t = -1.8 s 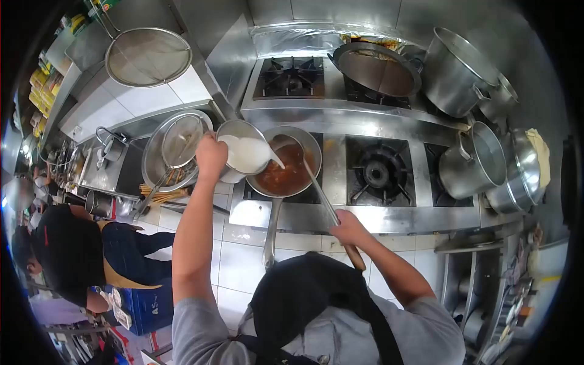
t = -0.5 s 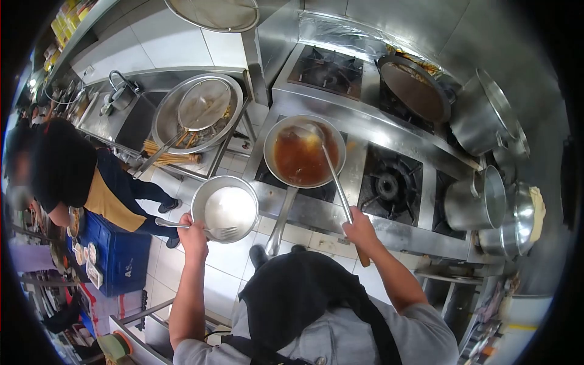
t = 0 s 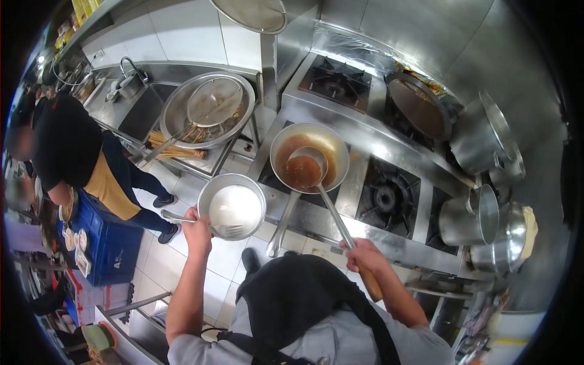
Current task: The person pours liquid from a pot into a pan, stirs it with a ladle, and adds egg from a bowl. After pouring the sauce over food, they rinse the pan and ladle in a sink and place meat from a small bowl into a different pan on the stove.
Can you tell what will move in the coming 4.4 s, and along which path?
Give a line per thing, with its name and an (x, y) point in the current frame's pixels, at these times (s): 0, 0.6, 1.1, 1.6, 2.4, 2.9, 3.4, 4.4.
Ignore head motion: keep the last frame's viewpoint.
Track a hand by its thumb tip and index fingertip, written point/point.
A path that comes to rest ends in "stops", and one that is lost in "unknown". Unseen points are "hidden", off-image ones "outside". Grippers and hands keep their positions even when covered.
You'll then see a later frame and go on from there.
small metal pot of white liquid with a fork: (232, 207) (231, 205) (232, 207) (226, 212) (212, 233) (220, 240) (221, 240) (225, 241)
long metal ladle with wooden handle: (329, 204) (322, 208) (327, 193) (335, 207) (315, 212) (327, 204) (324, 211) (328, 214)
left hand: (208, 217)/(200, 219) (206, 216)/(198, 217) (207, 218)/(199, 219) (200, 218)/(192, 221) (188, 237)/(188, 227) (195, 245)/(191, 245) (197, 247)/(191, 248) (201, 248)/(197, 248)
right hand: (349, 256)/(341, 248) (341, 265)/(342, 255) (339, 239)/(338, 232) (334, 255)/(335, 248) (318, 260)/(323, 257) (325, 252)/(329, 245) (332, 257)/(337, 248) (336, 256)/(340, 251)

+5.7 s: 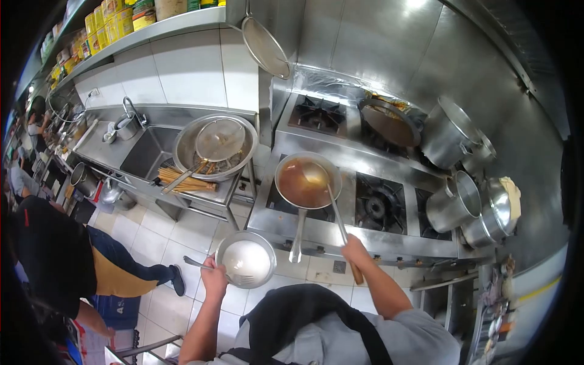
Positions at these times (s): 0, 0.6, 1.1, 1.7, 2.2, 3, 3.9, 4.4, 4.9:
small metal pot of white liquid with a fork: (245, 259) (243, 262) (243, 260) (242, 266) (241, 318) outside outside hidden hidden
long metal ladle with wooden handle: (336, 210) (327, 206) (340, 217) (337, 207) (345, 215) (339, 204) (334, 195) (337, 201) (347, 206)
small steel egg bowl: hidden hidden hidden hidden hidden outside outside outside (225, 327)
left hand: (223, 268)/(218, 267) (220, 271)/(215, 273) (219, 268)/(216, 267) (219, 275)/(214, 276) (229, 337)/(225, 340) outside unknown
right hand: (346, 248)/(346, 247) (338, 242)/(339, 241) (350, 250)/(353, 249) (342, 242)/(343, 242) (365, 242)/(368, 239) (347, 229)/(346, 222) (343, 223)/(344, 217) (353, 237)/(352, 228) (359, 238)/(359, 235)

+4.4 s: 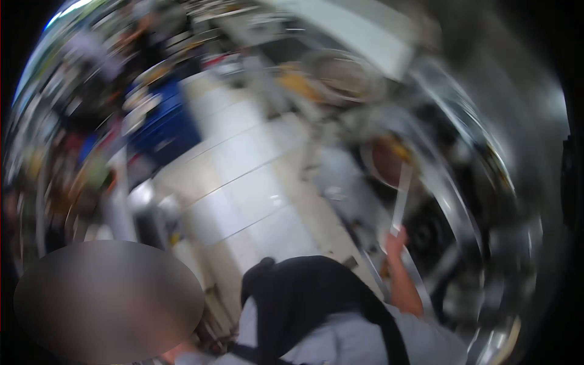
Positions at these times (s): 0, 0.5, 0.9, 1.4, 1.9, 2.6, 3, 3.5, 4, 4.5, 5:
long metal ladle with wooden handle: (402, 192) (407, 199) (413, 185) (426, 171) (432, 182) (431, 181) (435, 177) (433, 186) (415, 188) (396, 190) (393, 184)
small steel egg bowl: (163, 249) (239, 180) (306, 126) (397, 138) (418, 146) (389, 127) (408, 148) (416, 122) (398, 136) (337, 39) (280, 63)
left hand: (129, 295)/(136, 292) (135, 218)/(136, 217) (286, 122)/(283, 124) (387, 129)/(382, 125) (413, 135)/(408, 133) (385, 117)/(379, 114) (407, 138)/(401, 135) (413, 114)/(408, 110) (387, 123)/(384, 121) (326, 41)/(328, 42) (256, 222)/(252, 222)
right hand: (389, 232)/(395, 226) (394, 233)/(396, 231) (399, 216)/(400, 214) (408, 196)/(411, 195) (408, 205)/(411, 205) (409, 206)/(411, 205) (410, 204)/(413, 203) (407, 211)/(410, 209) (391, 212)/(393, 212) (381, 215)/(383, 215) (377, 209)/(376, 216)

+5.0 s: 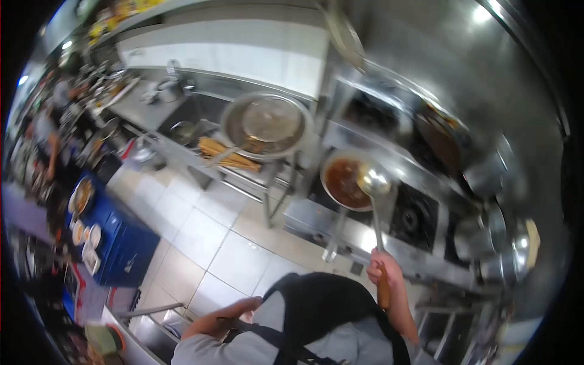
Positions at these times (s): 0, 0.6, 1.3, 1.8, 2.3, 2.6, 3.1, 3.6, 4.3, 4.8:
long metal ladle with wooden handle: (377, 224) (396, 209) (379, 219) (385, 218) (386, 219) (383, 217) (387, 222) (385, 222) (387, 211) (384, 215)
left hand: (266, 303)/(262, 303) (278, 304)/(272, 305) (275, 300)/(268, 302) (275, 297)/(267, 300) (296, 266)/(291, 268) (339, 233)/(343, 243) (340, 238)/(338, 246) stops
right hand: (375, 253)/(377, 259) (383, 253)/(384, 248) (372, 267)/(373, 264) (376, 264)/(379, 264) (377, 264)/(380, 264) (376, 264)/(378, 263) (378, 266)/(381, 265) (376, 266)/(378, 262) (383, 250)/(387, 246) (386, 257)/(388, 253)

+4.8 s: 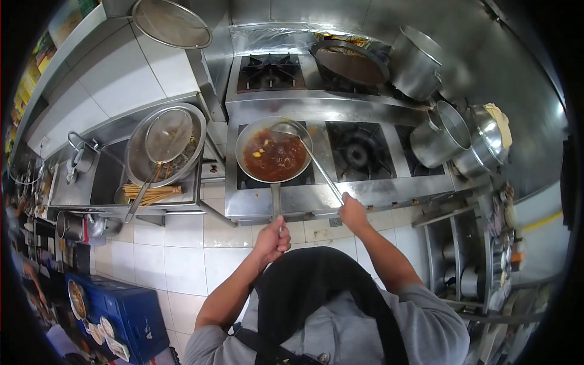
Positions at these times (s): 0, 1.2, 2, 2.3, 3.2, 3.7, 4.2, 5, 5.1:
long metal ladle with wooden handle: (320, 167) (305, 154) (333, 141) (320, 150) (329, 180) (319, 148) (313, 146) stops
right hand: (344, 207)/(345, 202) (343, 181)/(340, 176) (384, 170)/(382, 163) (360, 182)/(358, 176) (365, 214)/(365, 210) (352, 180)/(351, 176) (348, 175)/(346, 171) (350, 171)/(347, 168) (352, 163)/(348, 160)

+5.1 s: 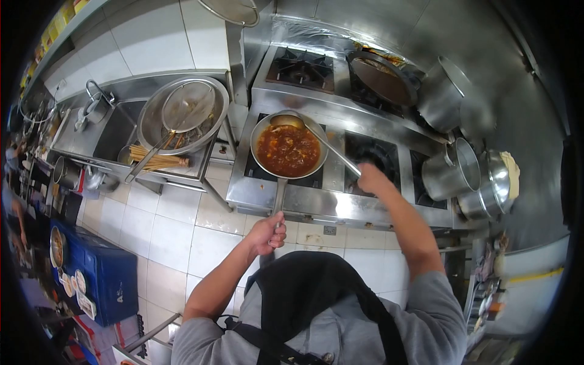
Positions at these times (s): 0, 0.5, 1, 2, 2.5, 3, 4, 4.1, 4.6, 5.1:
long metal ladle with wooden handle: (331, 148) (316, 128) (322, 126) (338, 164) (319, 170) (295, 237) (240, 339) (238, 350) (196, 361) (186, 357)
long-handled metal pan of brown sauce: (288, 145) (286, 147) (286, 147) (288, 147) (276, 172) (237, 255) (190, 364) outside outside outside
right hand: (364, 177)/(360, 173) (370, 131)/(362, 127) (370, 105)/(368, 106) (362, 204)/(362, 196) (359, 203)/(356, 196) (355, 252)/(350, 245) (288, 340)/(285, 339) (288, 352)/(286, 352) (255, 361)/(247, 358) (227, 354)/(220, 349)

